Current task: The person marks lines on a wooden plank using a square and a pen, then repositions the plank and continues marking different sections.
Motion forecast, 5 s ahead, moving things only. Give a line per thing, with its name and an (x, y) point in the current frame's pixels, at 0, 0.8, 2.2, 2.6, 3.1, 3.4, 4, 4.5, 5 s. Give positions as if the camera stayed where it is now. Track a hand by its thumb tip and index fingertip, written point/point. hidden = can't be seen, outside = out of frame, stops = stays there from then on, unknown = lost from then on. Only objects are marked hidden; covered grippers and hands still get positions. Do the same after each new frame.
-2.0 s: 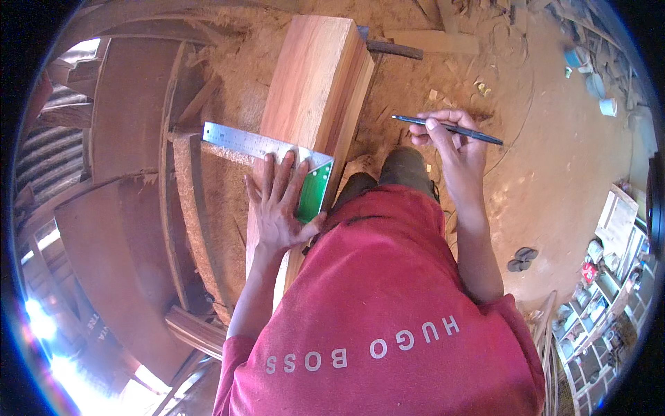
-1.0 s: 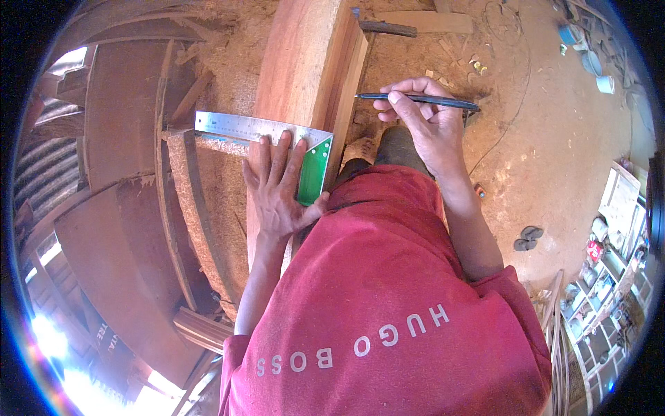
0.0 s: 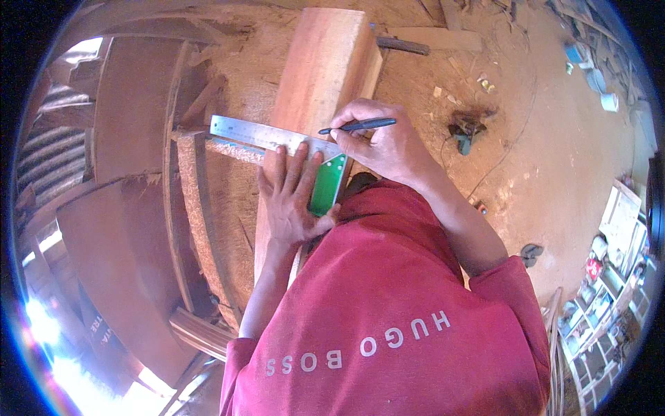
metal try square with green handle: (291, 141) (290, 140) (294, 140) (294, 140) (293, 140) (292, 138) (291, 137) (303, 146) (251, 324)
black pen: (359, 126) (352, 123) (411, 136) (407, 133) (342, 121) (327, 119) (317, 117) (458, 126) (306, 208)
left hand: (344, 206)/(314, 154) (347, 206)/(321, 154) (342, 201)/(316, 153) (340, 200)/(316, 153) (344, 201)/(318, 153) (347, 202)/(321, 152) (348, 202)/(322, 152) (348, 212)/(331, 169) (278, 350)/(274, 338)
right hand: (336, 133)/(338, 125) (335, 139)/(334, 132) (385, 137)/(391, 135) (381, 134)/(386, 130) (322, 132)/(322, 124) (312, 129)/(314, 125) (306, 129)/(307, 121) (429, 126)/(426, 127) (294, 233)/(291, 225)

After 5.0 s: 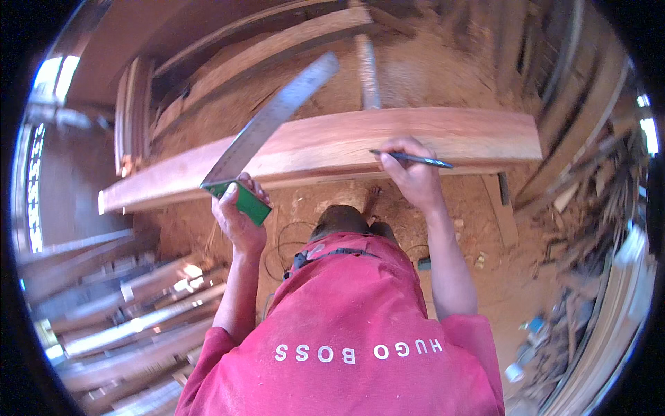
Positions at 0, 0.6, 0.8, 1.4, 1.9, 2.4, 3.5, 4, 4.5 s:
metal try square with green handle: (249, 142) (194, 249) (158, 222) (220, 171) (220, 163) (220, 164) (220, 165) (221, 163) hidden
black pen: (412, 158) (369, 131) (417, 134) (253, 207) (237, 199) (236, 199) (236, 199) (231, 187) (231, 183)
left hand: (232, 188)/(238, 177) (196, 289)/(202, 282) (160, 255)/(166, 245) (225, 219)/(221, 199) (207, 208)/(220, 182) stops
right hand: (383, 155)/(385, 149) (345, 138)/(352, 137) (392, 125)/(393, 131) (231, 211)/(232, 212) (219, 199)/(221, 202) (219, 198)/(220, 197) (219, 198)/(219, 199) (219, 181)/(228, 179) (220, 179)/(229, 177)

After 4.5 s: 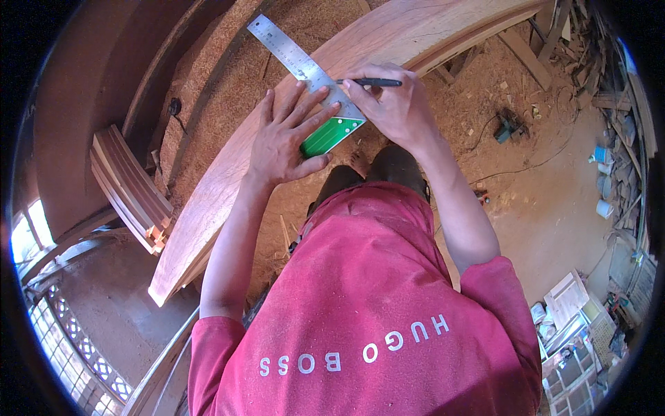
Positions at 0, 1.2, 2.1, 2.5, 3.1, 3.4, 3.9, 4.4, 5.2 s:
metal try square with green handle: hidden (318, 80) (320, 80) (320, 79) (321, 80) (321, 79) (322, 78) (320, 78) (303, 93)
black pen: (369, 82) (452, 129) (448, 127) (411, 98) (382, 88) (371, 84) (366, 80) (456, 128) (471, 140)
right hand: (350, 85)/(357, 80) (429, 120)/(430, 114) (425, 117)/(424, 112) (387, 93)/(386, 85) (360, 86)/(361, 81) (350, 82)/(352, 79) (352, 81)/(355, 76) (433, 122)/(435, 116) (452, 128)/(454, 119)

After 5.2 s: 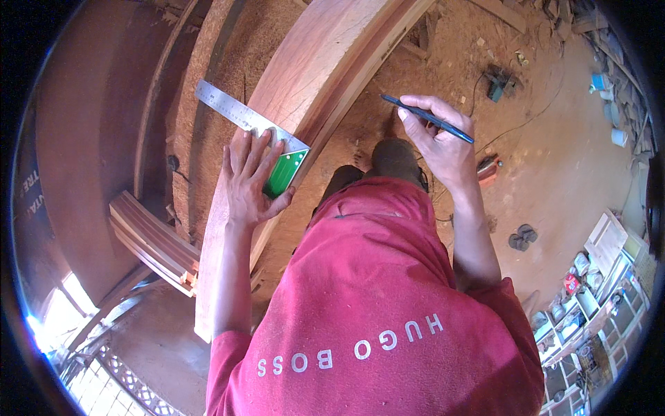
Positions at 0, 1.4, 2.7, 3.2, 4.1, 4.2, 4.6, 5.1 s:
metal try square with green handle: (262, 127) (284, 85) (285, 84) (284, 84) (284, 89) (284, 87) (287, 82) (287, 82)
black pen: (428, 118) (417, 103) (336, 73) (337, 84) (425, 100) (427, 104) (425, 95) (421, 98)
left hand: (294, 186)/(281, 142) (317, 150)/(305, 99) (318, 151)/(307, 100) (320, 150)/(310, 100) (315, 152)/(306, 103) (315, 151)/(306, 103) (317, 145)/(309, 96) (315, 147)/(305, 97)
right hand: (402, 113)/(404, 103) (386, 100)/(386, 95) (312, 80)/(315, 73) (315, 84)/(319, 77) (400, 98)/(404, 93) (402, 100)/(405, 95) (395, 90)/(397, 85) (394, 93)/(395, 89)

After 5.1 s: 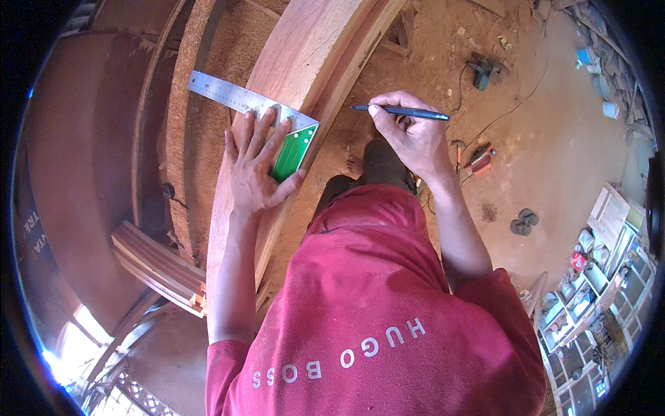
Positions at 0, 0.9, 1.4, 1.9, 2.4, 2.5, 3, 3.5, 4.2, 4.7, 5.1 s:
metal try square with green handle: (266, 108) (265, 106) (267, 107) (266, 106) (251, 191) (218, 218) (217, 266) (274, 308) (284, 304) (239, 302) (228, 287)
black pen: (401, 111) (302, 84) (329, 96) (326, 98) (418, 123) (393, 126) (391, 45) (246, 151) (246, 92) outside outside
left hand: (302, 170)/(286, 121) (308, 171)/(291, 121) (313, 171)/(294, 120) (313, 170)/(294, 120) (261, 243)/(246, 224) (227, 263)/(226, 245) (242, 291)/(242, 282) (306, 326)/(303, 314) (313, 318)/(310, 306) (275, 318)/(273, 307) (264, 308)/(265, 297)
right hand: (372, 110)/(374, 105) (283, 96)/(288, 92) (300, 106)/(313, 98) (303, 107)/(318, 104) (408, 126)/(413, 133) (391, 130)/(395, 133) (389, 20)/(358, 47) (248, 182)/(251, 176) (246, 127)/(245, 123) outside (326, 25)/(327, 25)

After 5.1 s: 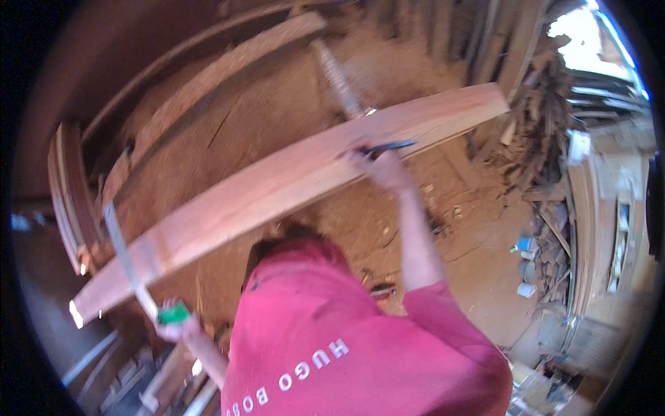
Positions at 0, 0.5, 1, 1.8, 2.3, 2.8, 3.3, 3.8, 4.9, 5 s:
metal try square with green handle: (135, 281) (140, 304) (134, 333) (147, 299) (130, 274) (152, 248) (158, 264) (153, 259) stops
black pen: (378, 149) (310, 151) (196, 176) (131, 202) (143, 190) (195, 207) (193, 302) (181, 287) stops
left hand: (156, 318)/(162, 309) (155, 328)/(158, 318) (152, 354)/(152, 343) (160, 314)/(167, 311) (160, 291)/(144, 285) (169, 300)/(160, 281) (173, 312)/(167, 293) (159, 297)/(161, 273) (162, 295)/(163, 265) (162, 295)/(163, 265)
right hand: (339, 159)/(340, 158) (287, 158)/(289, 174) (188, 185)/(190, 184) (128, 213)/(134, 211) (140, 198)/(135, 195) (184, 209)/(191, 204) (177, 299)/(178, 297) (165, 286)/(164, 282) stops

